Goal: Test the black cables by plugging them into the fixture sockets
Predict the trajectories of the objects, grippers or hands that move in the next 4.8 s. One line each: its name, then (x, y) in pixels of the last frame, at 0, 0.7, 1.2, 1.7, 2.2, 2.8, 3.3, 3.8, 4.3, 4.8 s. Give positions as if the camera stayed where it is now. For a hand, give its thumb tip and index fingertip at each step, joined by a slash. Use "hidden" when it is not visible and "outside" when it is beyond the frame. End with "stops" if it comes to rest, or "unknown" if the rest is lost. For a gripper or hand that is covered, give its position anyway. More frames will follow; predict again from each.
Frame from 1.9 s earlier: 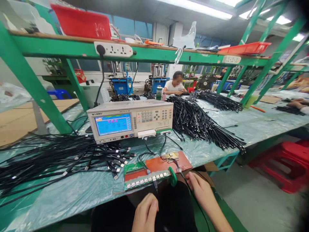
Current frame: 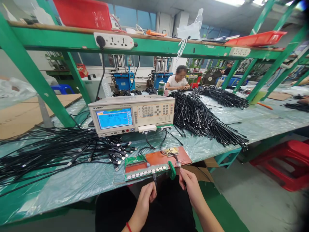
black USB cable: (189, 201) (195, 197) (193, 198) (196, 205) (199, 210) (194, 200) (191, 195) (191, 194) stops
left hand: (152, 182)/(154, 198) (144, 184)/(142, 191) stops
right hand: (180, 168)/(180, 181) (185, 169)/(178, 181) (188, 168)/(179, 181) (182, 169)/(181, 179) (184, 176)/(184, 189) (184, 176)/(180, 183) (183, 174)/(181, 182) stops

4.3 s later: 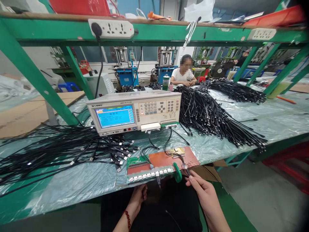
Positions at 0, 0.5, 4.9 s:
left hand: (146, 182)/(146, 188) (146, 182)/(145, 188) (113, 158)/(116, 157)
right hand: (190, 177)/(187, 185) (189, 177)/(187, 185) (180, 176)/(180, 176)

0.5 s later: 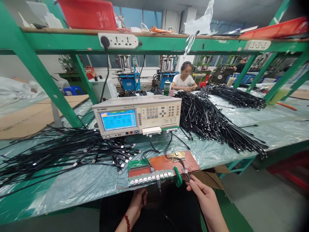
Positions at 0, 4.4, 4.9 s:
left hand: (146, 186)/(146, 193) (115, 160)/(118, 160) (112, 149)/(115, 152)
right hand: (190, 181)/(187, 189) (181, 181)/(181, 181) unknown

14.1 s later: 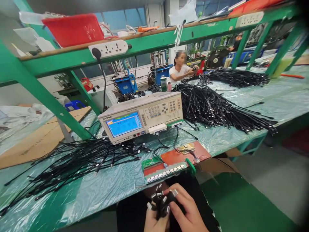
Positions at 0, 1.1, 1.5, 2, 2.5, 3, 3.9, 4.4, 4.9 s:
bundle of black USB cables: (161, 203) (160, 189) (161, 189) (166, 188) (164, 188) (162, 188) (167, 189) (162, 188) (159, 188)
black USB cable: hidden hidden hidden hidden (180, 187) (183, 176) (185, 180) stops
left hand: (169, 207)/(166, 209) (164, 191)/(170, 193) (169, 192)/(168, 192) (175, 193)/(171, 188) (174, 194)/(170, 189) (169, 193)/(171, 193) (174, 193)/(175, 189) (169, 191)/(170, 187) (167, 192)/(169, 191)
right hand: (172, 205)/(163, 196) (190, 176)/(191, 188) (188, 173)/(189, 186) (177, 194)/(174, 192) (181, 180)/(176, 182) (181, 174)/(183, 183) (173, 189)/(171, 194) (177, 183)/(174, 187) (181, 180)/(174, 187)

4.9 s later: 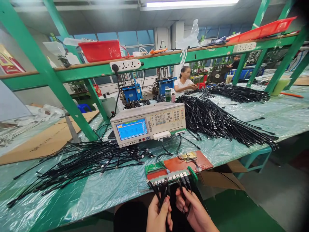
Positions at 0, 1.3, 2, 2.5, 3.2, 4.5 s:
left hand: (168, 197)/(170, 197) (172, 198)/(174, 198) (162, 197)/(166, 201) (167, 197)/(167, 195) stops
right hand: (183, 187)/(176, 194) (180, 193)/(172, 193) (177, 188)/(173, 197) (176, 186)/(177, 207) (172, 194)/(168, 196) (170, 191)/(168, 196)

